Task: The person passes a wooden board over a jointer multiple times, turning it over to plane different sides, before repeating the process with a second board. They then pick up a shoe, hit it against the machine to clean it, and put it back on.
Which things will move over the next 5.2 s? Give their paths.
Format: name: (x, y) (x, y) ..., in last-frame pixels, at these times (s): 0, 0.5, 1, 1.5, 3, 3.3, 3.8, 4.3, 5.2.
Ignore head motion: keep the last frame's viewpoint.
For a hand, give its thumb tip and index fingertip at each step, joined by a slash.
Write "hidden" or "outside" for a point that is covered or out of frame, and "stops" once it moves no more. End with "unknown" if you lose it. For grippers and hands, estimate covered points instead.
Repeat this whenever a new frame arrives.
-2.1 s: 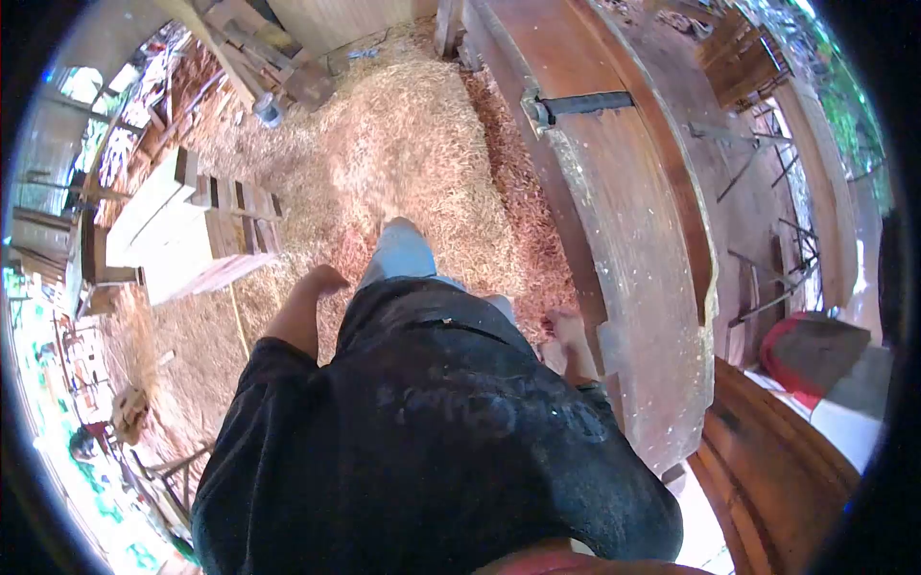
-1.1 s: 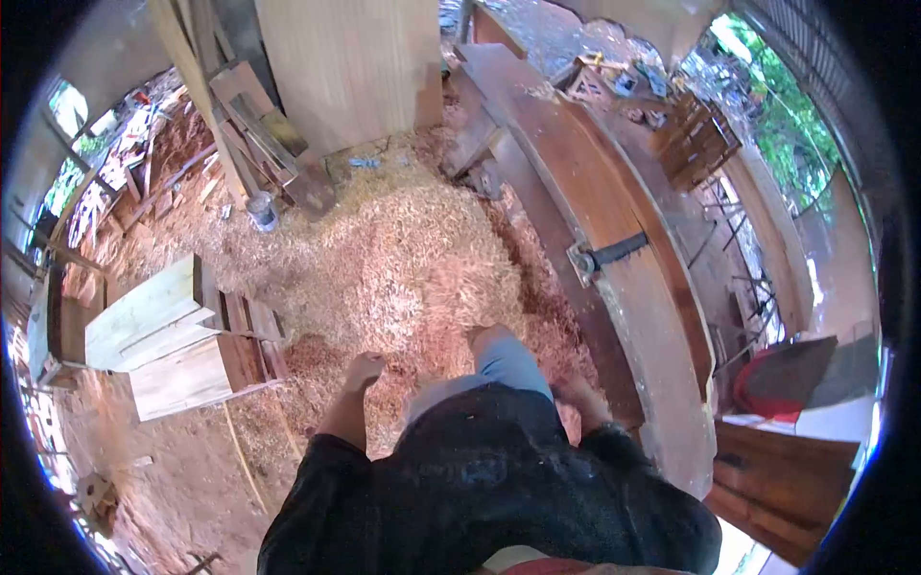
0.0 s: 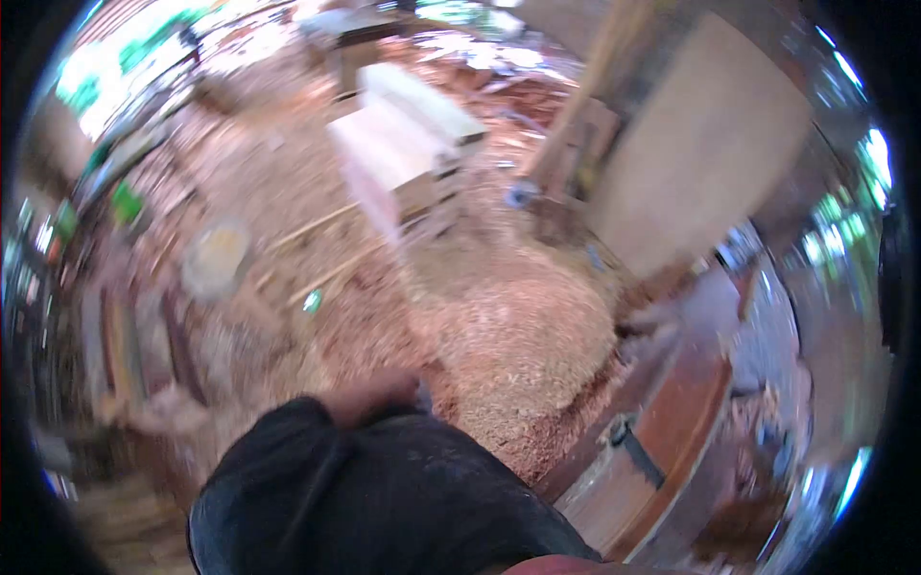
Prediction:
left hand: (416, 399)/(413, 391) (346, 433)/(343, 431) (214, 472)/(217, 475) (222, 492)/(226, 495) (163, 495)/(169, 499) (148, 478)/(155, 482) (135, 419)/(141, 423) (143, 406)/(140, 410) (154, 385)/(149, 392)
right hand: (490, 484)/(491, 487) (506, 444)/(506, 451) (279, 410)/(286, 411) (276, 395)/(281, 392) (152, 406)/(155, 407) (145, 393)/(149, 396) (190, 350)/(191, 352) (170, 377)/(176, 381) (160, 363)/(171, 370)

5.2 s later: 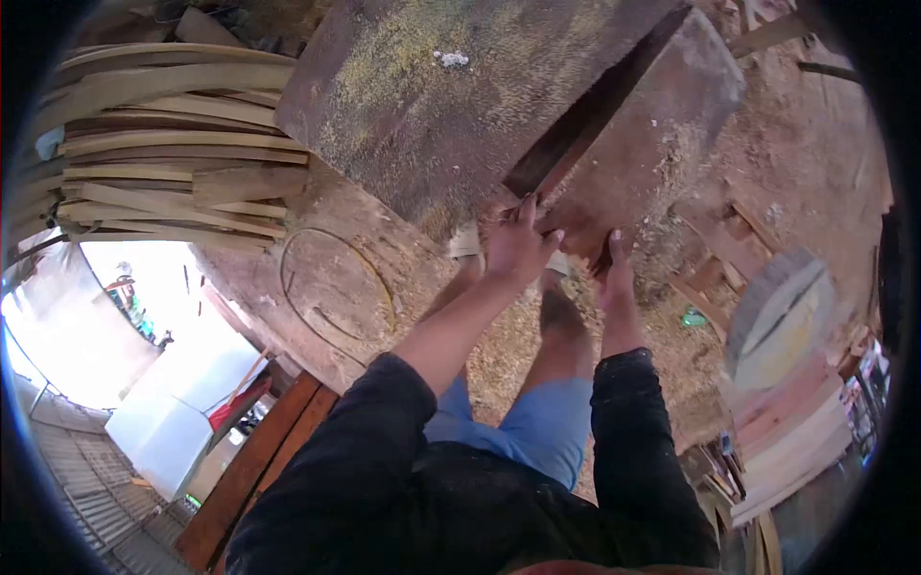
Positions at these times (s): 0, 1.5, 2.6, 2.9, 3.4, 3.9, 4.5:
reddish-brown wooden board: (645, 141) (771, 243) (486, 506) (477, 505) (441, 544) (399, 537) (421, 515)
left hand: (557, 237)/(525, 192) (525, 383)/(512, 342) (489, 460)/(495, 454) (478, 485)/(483, 474) (460, 543)/(446, 535) (434, 556)/(422, 544) (440, 539)/(448, 535)
right hand: (617, 231)/(603, 228) (865, 360)/(851, 312) outside/(476, 563) outside outside (350, 561)/(339, 552) (360, 494)/(363, 484)

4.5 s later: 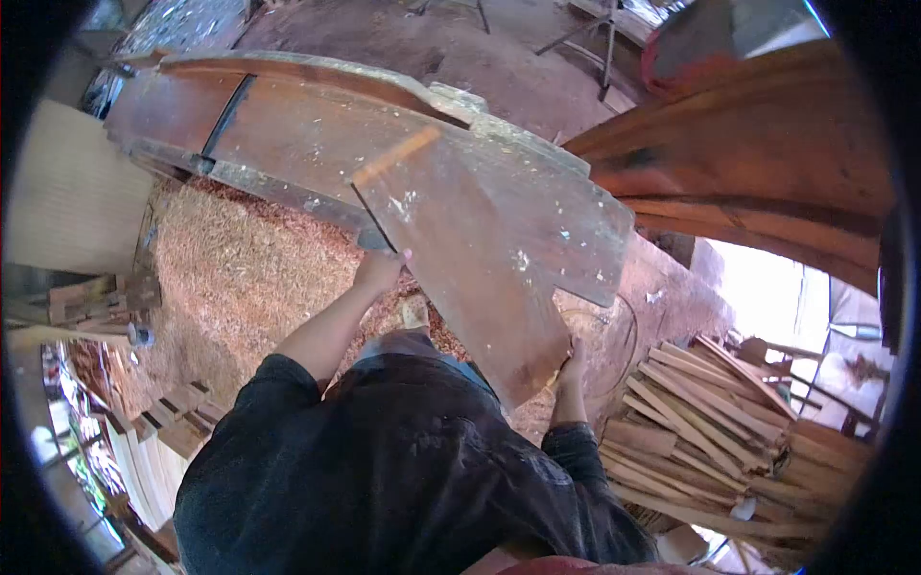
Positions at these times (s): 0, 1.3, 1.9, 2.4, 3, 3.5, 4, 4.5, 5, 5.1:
reddish-brown wooden board: (463, 266) (393, 151) (376, 147) (371, 146) stops
cream clog shoe: (428, 465) (428, 465) (428, 465) (428, 465) (370, 405) (286, 387) (285, 369) (287, 344) (260, 377) (272, 350)
left hand: (408, 253)/(399, 268) (455, 318)/(447, 320) (368, 368)/(365, 373) (343, 393)/(338, 400) (338, 397)/(326, 409) (288, 399)/(279, 398) (285, 391)/(277, 394) (297, 365)/(282, 365) (277, 379)/(257, 385) (290, 351)/(269, 357)
right hand: (577, 336)/(570, 330) (502, 216)/(502, 177) (490, 220)/(497, 198) (508, 210)/(501, 185) (519, 204)/(521, 183) (518, 205)/(521, 183) (483, 211)/(487, 187) (295, 360)/(285, 320) (368, 252)/(365, 210) (399, 226)/(405, 181)

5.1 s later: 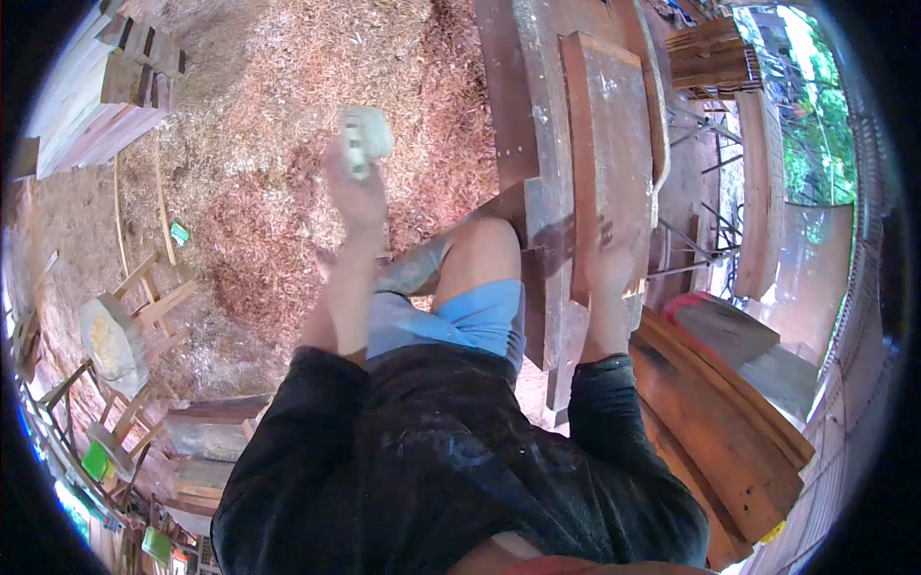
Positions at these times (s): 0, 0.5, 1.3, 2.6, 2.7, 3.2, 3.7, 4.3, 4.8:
cream clog shoe: (363, 139) (500, 150) (316, 246) (281, 235) (287, 250) (305, 259) (300, 257) (298, 264) (308, 240)
left hand: (376, 164)/(349, 140) (483, 172)/(490, 146) (291, 244)/(287, 233) (268, 219)/(259, 200) (277, 214)/(268, 201) (299, 218)/(293, 222) (324, 293)/(327, 296) (311, 296)/(311, 291) (315, 272)/(313, 270)
right hand: (588, 234)/(627, 224) (576, 262)/(611, 242) (576, 265)/(610, 243) (579, 258)/(598, 247) (578, 260)/(594, 250) (575, 262)/(595, 254) (581, 262)/(593, 256) (585, 266)/(598, 261) (582, 262)/(600, 252)

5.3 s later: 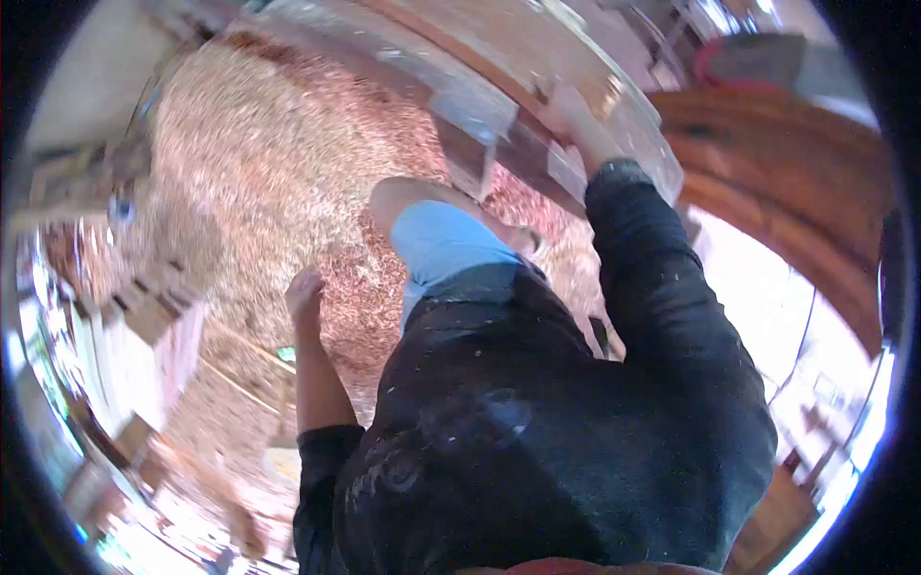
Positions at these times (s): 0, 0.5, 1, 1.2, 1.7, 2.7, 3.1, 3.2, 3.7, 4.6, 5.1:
cream clog shoe: (532, 241) (560, 279) (449, 216) stops
cream clog shoe: (426, 218) (426, 218) (426, 218) (426, 218) (426, 218) (426, 218) (426, 218) (426, 218) (468, 192) (234, 128) (240, 259)
left hand: (317, 270)/(314, 267) (311, 291)/(313, 287) (325, 229)/(322, 221) (325, 258)/(321, 253) (359, 299)/(358, 297) (370, 335)/(369, 339) (397, 323)/(396, 321) (416, 311)/(411, 307) (422, 333)/(416, 331) (382, 335)/(378, 331) (247, 287)/(240, 253)
right hand: (535, 100)/(542, 86) (549, 309)/(559, 294) (514, 317)/(513, 311) (511, 297)/(510, 292) (561, 251)/(560, 252) (544, 241)/(544, 234) (528, 235)/(537, 230) (527, 226)/(543, 218) (484, 207)/(498, 196) (304, 156)/(295, 106) (313, 227)/(251, 167)

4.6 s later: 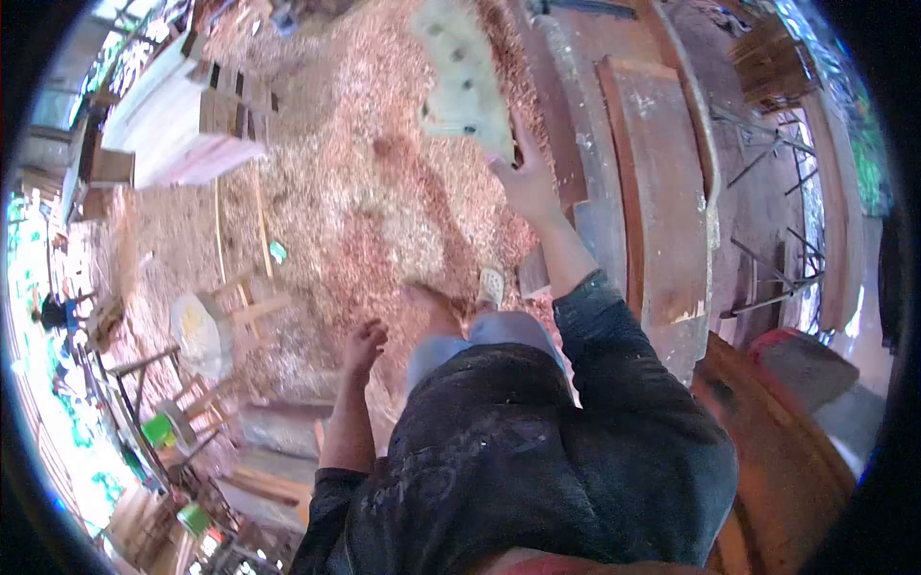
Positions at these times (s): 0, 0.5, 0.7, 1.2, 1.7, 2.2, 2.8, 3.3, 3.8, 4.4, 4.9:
cream clog shoe: (463, 79) (374, 166) (370, 200) (409, 163) (558, 163) (524, 206) (500, 228) (492, 240) (495, 258) (478, 275) (364, 299)
left hand: (381, 322)/(378, 315) (352, 189)/(369, 160) (323, 191)/(345, 165) (352, 199)/(366, 186) (395, 337)/(389, 325) (380, 327)/(374, 323) (323, 350)/(323, 361) (335, 352)/(332, 361) (338, 359)/(332, 370) (336, 364)/(331, 372) (370, 318)/(367, 320)
right hand: (486, 155)/(513, 115) (449, 209)/(464, 124) (451, 225)/(454, 144) (465, 240)/(480, 170) (538, 213)/(533, 208) (526, 249)/(533, 249) (512, 257)/(525, 252) (510, 283)/(515, 266) (514, 298)/(512, 290) (513, 309)/(510, 299) (498, 215)/(494, 219)

